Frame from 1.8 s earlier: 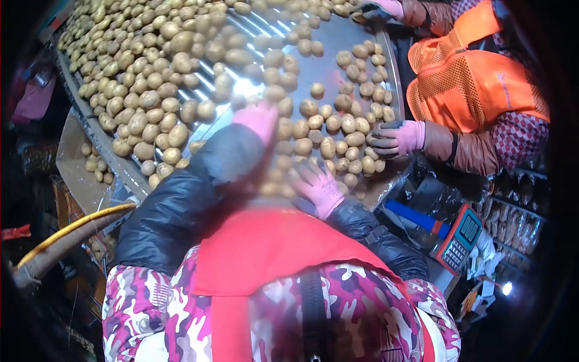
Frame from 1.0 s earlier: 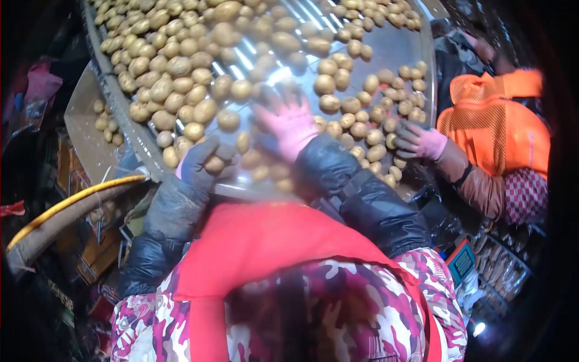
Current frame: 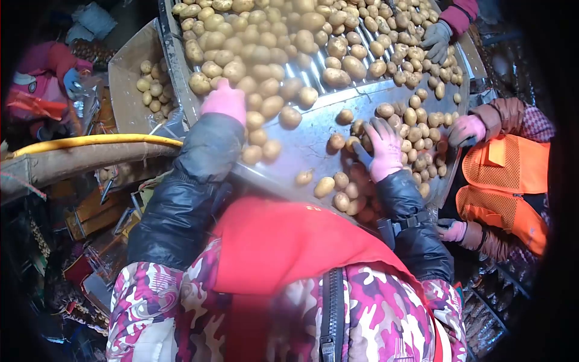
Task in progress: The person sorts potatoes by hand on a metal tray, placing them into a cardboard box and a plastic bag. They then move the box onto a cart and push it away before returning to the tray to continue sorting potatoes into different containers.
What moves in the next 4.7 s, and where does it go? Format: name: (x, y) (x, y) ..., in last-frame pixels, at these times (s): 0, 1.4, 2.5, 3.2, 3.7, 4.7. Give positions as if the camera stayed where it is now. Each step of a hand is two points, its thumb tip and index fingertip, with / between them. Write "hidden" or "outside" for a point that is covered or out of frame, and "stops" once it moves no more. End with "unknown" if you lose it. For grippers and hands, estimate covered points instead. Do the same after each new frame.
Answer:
left hand: (236, 102)/(237, 99) (296, 123)/(304, 102) (190, 191)/(203, 192) (245, 118)/(232, 87) (297, 108)/(283, 83) (280, 139)/(276, 137)
right hand: (356, 148)/(364, 125) (369, 179)/(374, 167) (287, 187)/(277, 169) (351, 179)/(371, 156) (360, 212)/(376, 195) (363, 210)/(375, 197)

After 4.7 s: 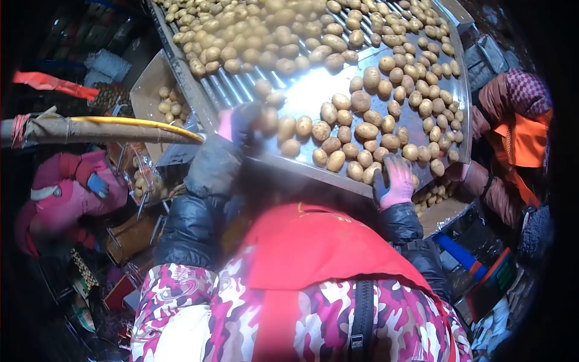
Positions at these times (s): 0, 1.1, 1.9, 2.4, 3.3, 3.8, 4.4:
round brown potato: (267, 120) (231, 178) hidden hidden hidden hidden hidden
round brown potato: hidden (267, 118) (267, 118) (270, 120) (188, 203) hidden hidden
left hand: (262, 103)/(267, 111) (253, 181)/(229, 155) (253, 98)/(242, 91) (275, 124)/(269, 101) (203, 198)/(168, 191) (186, 215)/(169, 210) (306, 108)/(303, 101)

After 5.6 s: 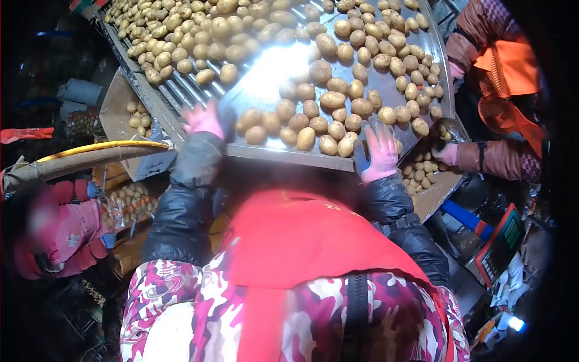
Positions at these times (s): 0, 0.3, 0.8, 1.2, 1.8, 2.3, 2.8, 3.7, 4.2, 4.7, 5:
oval yellow potato: (271, 122) (275, 112) (282, 112) (219, 181) hidden hidden hidden hidden hidden hidden hidden
handful of yellow potatoes: hidden hidden hidden hidden hidden hidden hidden hidden (356, 85) (347, 82) (339, 81)
yellow potato: hidden hidden hidden hidden hidden hidden hidden hidden (289, 62) (265, 71) (251, 77)
left hand: (231, 113)/(215, 97) (285, 119)/(269, 88) (272, 113)/(280, 101) (200, 175)/(219, 172) (271, 162)/(272, 140) (333, 148)/(341, 126) (331, 147)/(336, 128) (310, 122)/(312, 109) (299, 65)/(287, 59) (258, 87)/(254, 84) (270, 83)/(260, 74)
right hand: (358, 143)/(365, 124) (358, 145)/(364, 126) (357, 145)/(361, 128) (355, 145)/(358, 128) (355, 155)/(355, 133) (381, 227)/(385, 220) (384, 214)/(388, 206) (338, 144)/(328, 125) (351, 85)/(353, 78) (313, 86)/(314, 86) (340, 60)/(324, 73)

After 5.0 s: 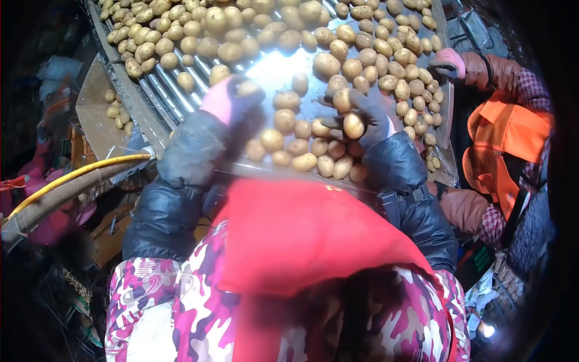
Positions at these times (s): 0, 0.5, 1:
handful of yellow potatoes: (349, 115) (365, 160) (367, 185)
left hand: (269, 101)/(258, 84) (360, 197)/(379, 146) (292, 121)/(304, 104)
right hand: (356, 95)/(333, 100) (385, 144)/(354, 131) (403, 176)/(368, 164)

